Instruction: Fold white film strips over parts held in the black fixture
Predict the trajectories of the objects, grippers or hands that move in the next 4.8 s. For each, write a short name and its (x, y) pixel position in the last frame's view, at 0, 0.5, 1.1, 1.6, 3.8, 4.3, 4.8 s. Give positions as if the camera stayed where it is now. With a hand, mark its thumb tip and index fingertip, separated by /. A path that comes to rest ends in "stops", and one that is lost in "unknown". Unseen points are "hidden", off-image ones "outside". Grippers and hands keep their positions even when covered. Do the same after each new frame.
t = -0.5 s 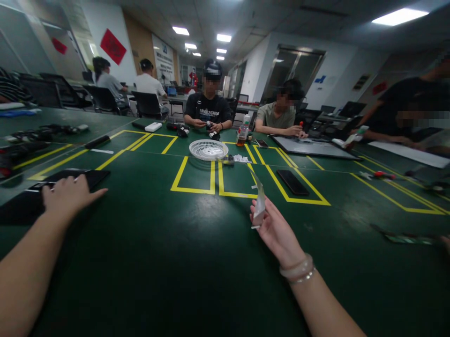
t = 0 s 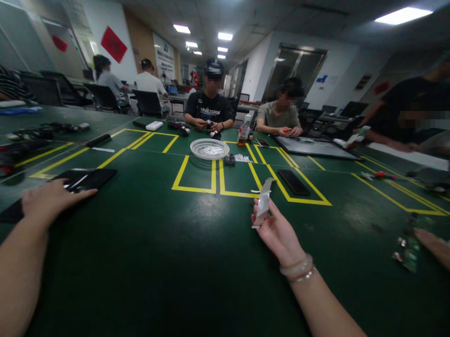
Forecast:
white flat film strip: (263, 200) (262, 196) (222, 178) (198, 232) (61, 191) (73, 190) (84, 190)
black rectangular fixture plate: (62, 193) (197, 218) (203, 224) (203, 223) (47, 188) (57, 187) (57, 187)
left hand: (93, 186)/(71, 192) (186, 240)/(198, 209) (198, 262)/(208, 241) (199, 252)/(206, 236) (88, 190)/(48, 191) unknown
right hand: (267, 200)/(264, 196) (265, 200)/(264, 190) (237, 225)/(226, 216) (227, 244)/(216, 237) (237, 228)/(227, 223) stops

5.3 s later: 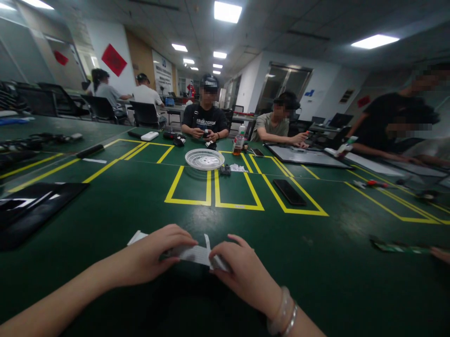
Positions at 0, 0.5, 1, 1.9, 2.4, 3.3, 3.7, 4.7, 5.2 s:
white flat film strip: (193, 254) (262, 223) (268, 219) (193, 247) (188, 254) (171, 236) (97, 198) (38, 206) (70, 200)
black rectangular fixture plate: (32, 210) (63, 200) (80, 195) (200, 243) (199, 242) (181, 225) (98, 189) (11, 210) (11, 210)
right hand: (215, 269)/(210, 260) (264, 212)/(260, 212) (270, 218)/(264, 215) (222, 257)/(210, 250) (218, 266)/(211, 261) (241, 234)/(233, 226) (243, 232)/(236, 226) (240, 237)/(242, 242) (237, 240)/(233, 238)

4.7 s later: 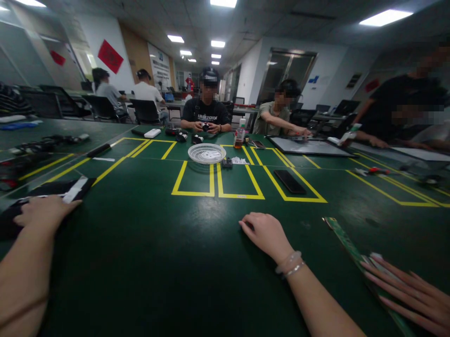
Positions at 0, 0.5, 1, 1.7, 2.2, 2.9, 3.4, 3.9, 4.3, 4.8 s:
white flat film strip: (65, 199) (90, 194) (199, 232) (261, 198) (264, 201) (252, 178) (197, 236) (192, 237) (184, 228) (87, 195)
black rectangular fixture plate: (42, 203) (42, 203) (42, 203) (43, 203) (109, 185) (200, 223) (198, 222) (200, 222) (191, 215) (78, 191)
left hand: (89, 202)/(86, 216) (107, 194)/(110, 196) (186, 236)/(202, 226) (88, 199)/(90, 211) (123, 191)/(115, 183) (196, 254)/(205, 218) (196, 245)/(198, 232) (197, 252)/(206, 216) (190, 240)/(197, 212) (109, 193)/(89, 191)
right hand: (242, 222)/(244, 226) (239, 225)/(235, 223) (225, 244)/(224, 238) (264, 199)/(261, 198) (266, 201)/(262, 199) (248, 206)/(247, 195) (227, 241)/(218, 236) (237, 223)/(228, 219) (238, 221)/(230, 216) (239, 220)/(232, 215)

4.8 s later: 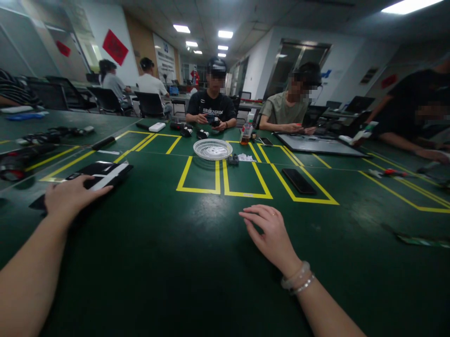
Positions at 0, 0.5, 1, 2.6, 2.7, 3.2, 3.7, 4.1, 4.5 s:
white flat film strip: (93, 189) (73, 196) hidden (269, 199) (269, 200) (270, 200) (262, 184) (203, 230) (203, 230)
black rectangular fixture plate: (83, 185) (51, 196) (55, 196) (62, 195) (78, 191) (204, 222) stops
left hand: (114, 188)/(94, 185) (95, 192)/(63, 203) unknown
right hand: (248, 222)/(240, 215) (247, 223)/(239, 218) (246, 224)/(236, 219) (272, 204)/(267, 201) (271, 205)/(265, 202) (274, 206)/(268, 201) (259, 207)/(259, 194) (234, 239)/(221, 234) (232, 243)/(221, 233)

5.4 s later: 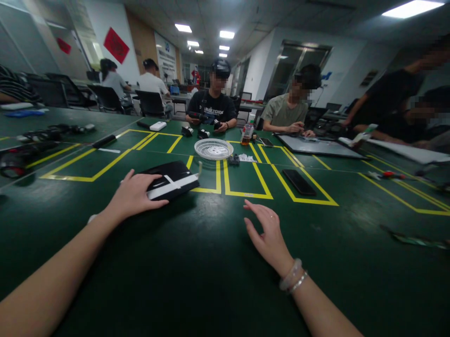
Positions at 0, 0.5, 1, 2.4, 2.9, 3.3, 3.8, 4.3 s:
white flat film strip: (151, 195) (81, 190) (82, 192) (217, 221) (216, 220) (218, 216) (269, 186) (239, 174)
black rectangular fixture plate: (160, 184) (71, 187) (66, 192) (64, 193) (62, 193) (83, 189) (177, 199) (206, 220)
left hand: (167, 199)/(161, 178) (100, 184)/(80, 188) (106, 192)/(94, 201) (120, 185)/(98, 182) (102, 188)/(77, 196) (110, 189)/(96, 187) (177, 217)/(179, 190) (203, 248)/(213, 228)
right hand: (248, 220)/(245, 203) (244, 224)/(236, 216) (244, 224)/(236, 219) (238, 236)/(234, 228) (243, 236)/(233, 229) (243, 232)/(236, 231) (277, 200)/(282, 194) (260, 210)/(260, 195)

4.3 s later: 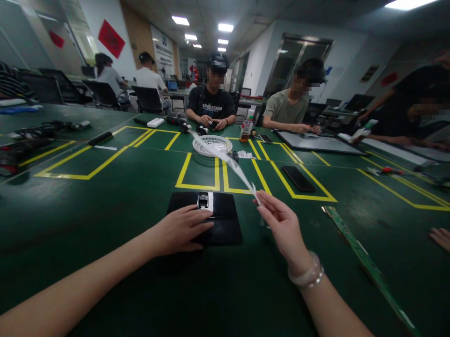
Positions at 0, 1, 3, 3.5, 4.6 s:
white flat film strip: (238, 171) (206, 226) (91, 190) (196, 209) (215, 209)
black rectangular fixture plate: (204, 218) (205, 217) (69, 189) stops
left hand: (202, 246)/(211, 226) (204, 243)/(210, 221) (110, 185)/(95, 185) (183, 214)/(189, 204) (108, 186)/(80, 190)
right hand: (259, 207)/(259, 192) (232, 235)/(226, 219) (243, 223)/(237, 219) (236, 234)/(228, 223) (240, 225)/(234, 217)

